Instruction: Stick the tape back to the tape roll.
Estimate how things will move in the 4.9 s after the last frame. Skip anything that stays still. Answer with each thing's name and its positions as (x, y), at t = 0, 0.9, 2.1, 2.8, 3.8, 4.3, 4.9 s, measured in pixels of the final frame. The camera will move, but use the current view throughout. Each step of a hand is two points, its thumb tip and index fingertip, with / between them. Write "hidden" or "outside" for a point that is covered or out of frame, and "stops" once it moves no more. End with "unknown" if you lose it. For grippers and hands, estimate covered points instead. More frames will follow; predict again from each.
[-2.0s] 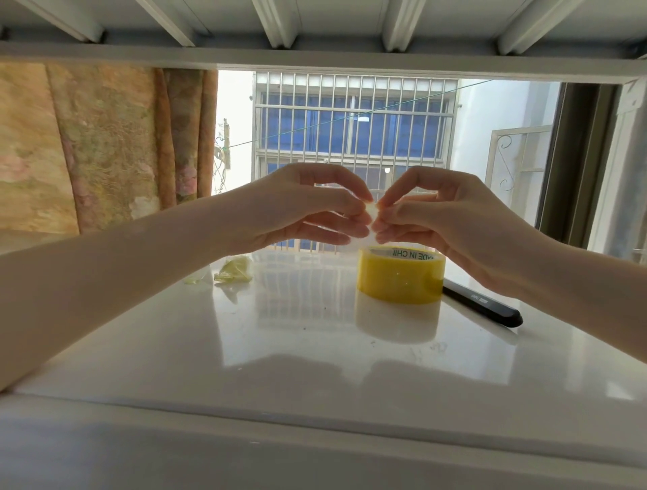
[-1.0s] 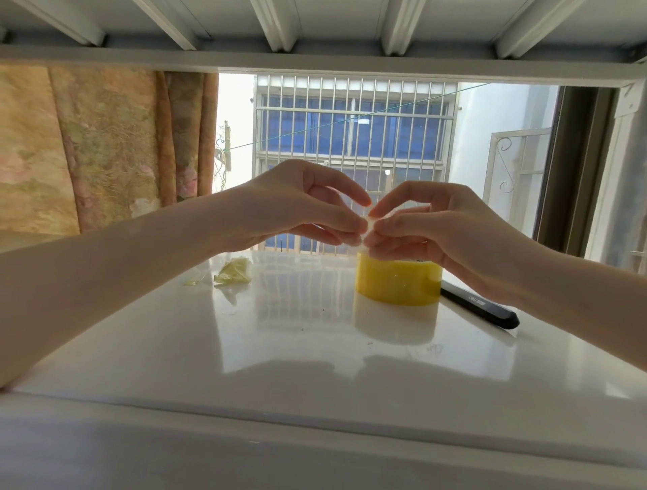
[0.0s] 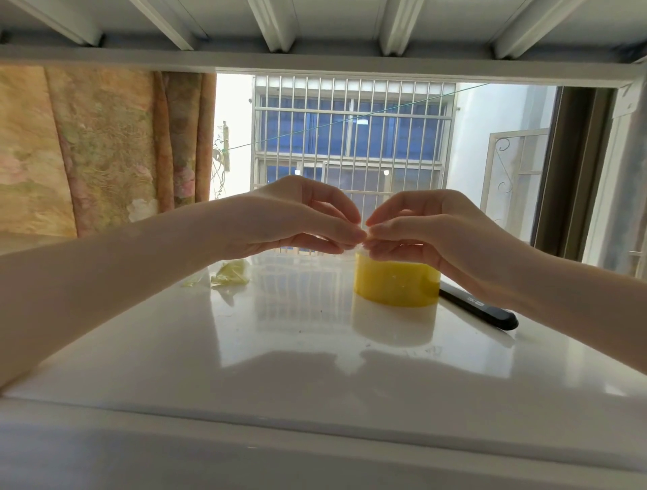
small crumpled tape scrap: (364, 232) (361, 237) (370, 229) (365, 228) (384, 236) (387, 230) (345, 213)
left hand: (362, 245)/(363, 231) (363, 234)/(367, 239) (377, 211)/(380, 213) (369, 242)/(369, 220) (380, 230)/(380, 221) (381, 228)/(387, 222) (339, 186)/(340, 203)
right hand: (368, 233)/(361, 232) (370, 241)/(366, 239) (370, 243)/(369, 246) (366, 239)/(360, 232) (355, 254)/(342, 264) (387, 236)/(354, 261) (338, 220)/(334, 236)

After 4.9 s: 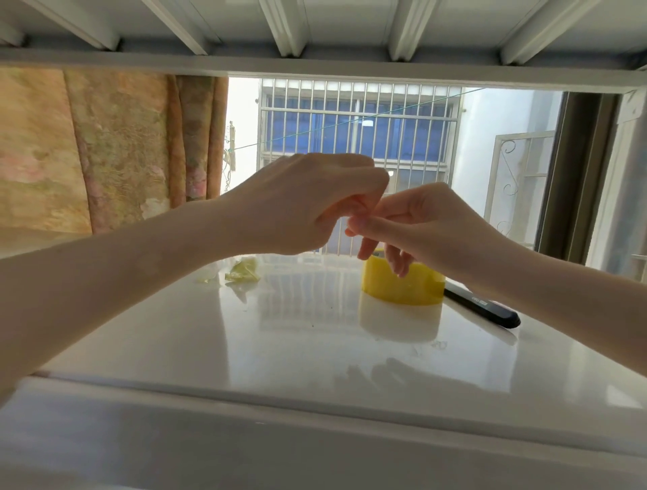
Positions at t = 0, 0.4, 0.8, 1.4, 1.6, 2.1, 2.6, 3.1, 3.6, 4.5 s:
yellow tape roll: (403, 280) (403, 280) (403, 280) (403, 280) (403, 280) (403, 280) (402, 275) (404, 266) (416, 262) (419, 265)
small crumpled tape scrap: (355, 215) (295, 226) (256, 252) (243, 263) (245, 262) (245, 262) hidden hidden hidden hidden
left hand: (350, 189)/(351, 206) (292, 218)/(291, 225) (247, 229)/(251, 234) (233, 256)/(238, 260) (246, 236)/(253, 244) (367, 218)/(371, 220) (360, 225)/(370, 223) (364, 248)/(372, 228) (390, 256)/(413, 232) (389, 246)/(414, 235)
right hand: (349, 222)/(345, 237) (291, 229)/(290, 244) (249, 255)/(252, 264) (247, 264)/(240, 264) (267, 239)/(259, 246) (375, 223)/(368, 220) (368, 281)/(389, 285) (374, 263)/(378, 258) (382, 251)/(384, 246) (377, 253)/(386, 248)

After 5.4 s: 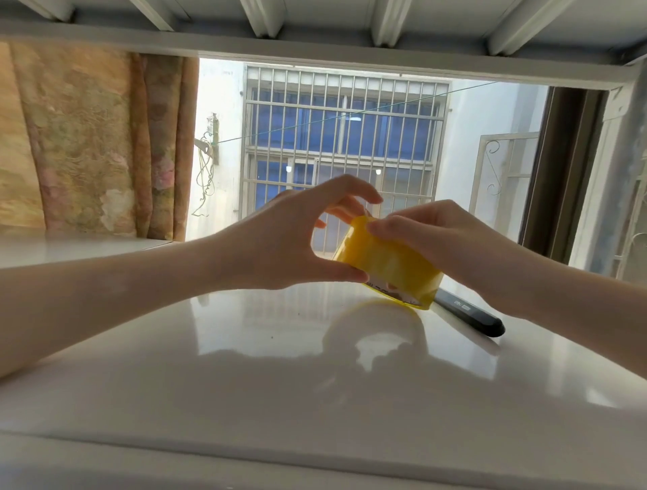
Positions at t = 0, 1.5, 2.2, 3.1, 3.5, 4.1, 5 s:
yellow tape roll: (389, 264) (385, 265) (378, 259) (391, 269) (390, 269) (388, 267) (365, 265)
left hand: (378, 282)/(392, 206) (388, 282)/(384, 223) (356, 278)/(364, 212) (362, 228)/(362, 225) (360, 229)/(362, 227) (356, 231)/(353, 223) (333, 215)/(333, 223)
right hand: (360, 214)/(370, 231) (368, 217)/(360, 250) (360, 256)/(352, 253) (345, 271)/(355, 259) (344, 273)/(352, 262) (343, 268)/(347, 252) (341, 256)/(332, 250)

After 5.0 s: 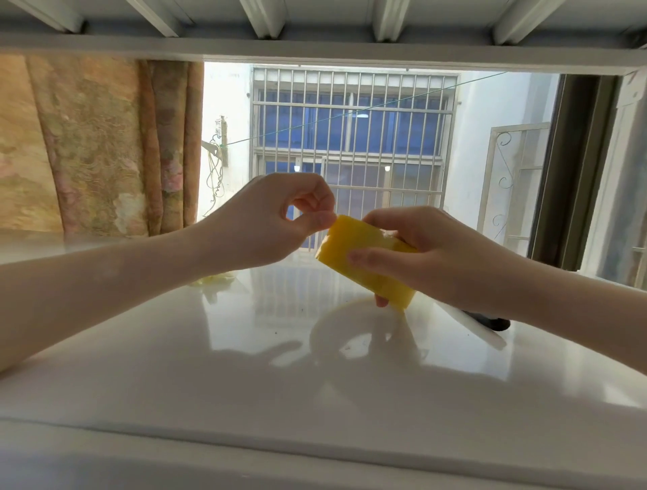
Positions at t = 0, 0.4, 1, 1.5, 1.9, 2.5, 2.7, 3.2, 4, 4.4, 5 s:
yellow tape roll: (368, 261) (372, 252) (349, 262) (334, 270) (328, 264) (349, 271) (349, 270) (336, 267) (331, 254) (340, 251) (334, 246)
left hand: (336, 212)/(335, 220) (323, 204)/(324, 212) (304, 218)/(290, 204) (302, 242)/(285, 242) (296, 226)/(278, 231) (289, 226)/(267, 234) (291, 223)/(272, 233) (284, 215)/(274, 197) (296, 207)/(297, 190) (312, 208)/(313, 195) (303, 179)/(295, 186)
right hand: (342, 253)/(335, 247) (339, 241)/(334, 235) (300, 249)/(310, 241) (289, 266)/(297, 246) (304, 257)/(309, 262) (299, 256)/(313, 252) (301, 254)/(311, 245) (306, 267)/(300, 237) (297, 244)/(300, 227) (306, 236)/(315, 227) (291, 226)/(303, 213)

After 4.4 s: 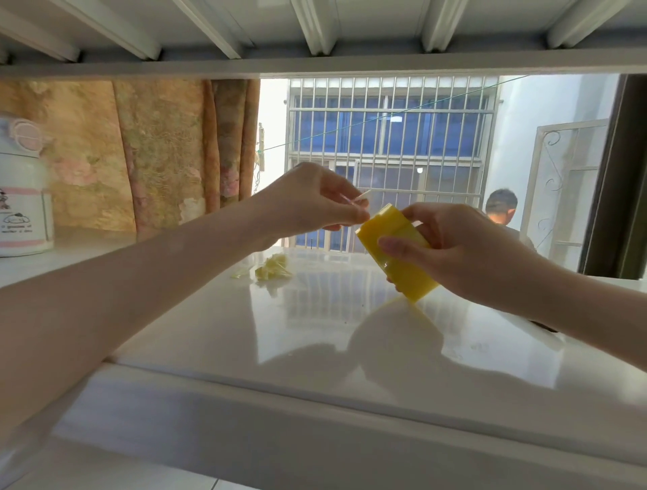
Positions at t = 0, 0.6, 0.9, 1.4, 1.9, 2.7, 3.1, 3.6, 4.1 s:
yellow tape roll: (399, 253) (394, 248) (394, 246) (403, 250) (398, 249) (386, 257) stops
left hand: (372, 213)/(370, 201) (365, 187)/(356, 194) (364, 178)/(355, 183) (382, 164)/(371, 165) (398, 133)/(385, 139) (409, 187)/(402, 162) (397, 220)/(402, 178) (399, 226)/(398, 175) (387, 228)/(387, 215)
right hand: (370, 239)/(375, 231) (360, 230)/(366, 218) (357, 216)/(378, 217) (373, 209)/(388, 214) (373, 229)/(369, 230) (380, 228)/(402, 202) (386, 228)/(402, 201) (392, 225)/(398, 220) (389, 233)/(403, 224)

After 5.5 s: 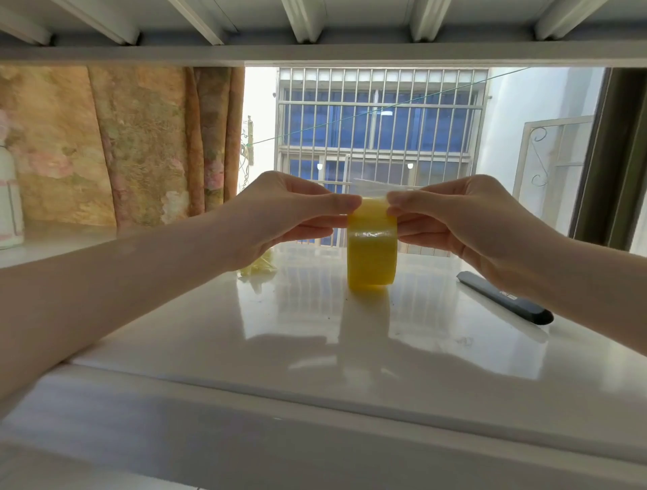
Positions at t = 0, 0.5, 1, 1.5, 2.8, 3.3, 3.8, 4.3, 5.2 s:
left hand: (360, 206)/(353, 207) (363, 200)/(354, 201) (363, 207)/(352, 211) (366, 222)/(347, 198) (377, 199)/(349, 182) (381, 227)/(364, 184) (383, 220)/(373, 191) (382, 204)/(367, 187) (368, 194)/(373, 194)
right hand: (384, 200)/(382, 212) (381, 201)/(382, 211) (383, 208)/(388, 220) (383, 207)/(393, 217) (361, 228)/(395, 189) (368, 213)/(398, 190) (379, 195)/(403, 182) (378, 193)/(398, 184) (408, 186)/(397, 184)

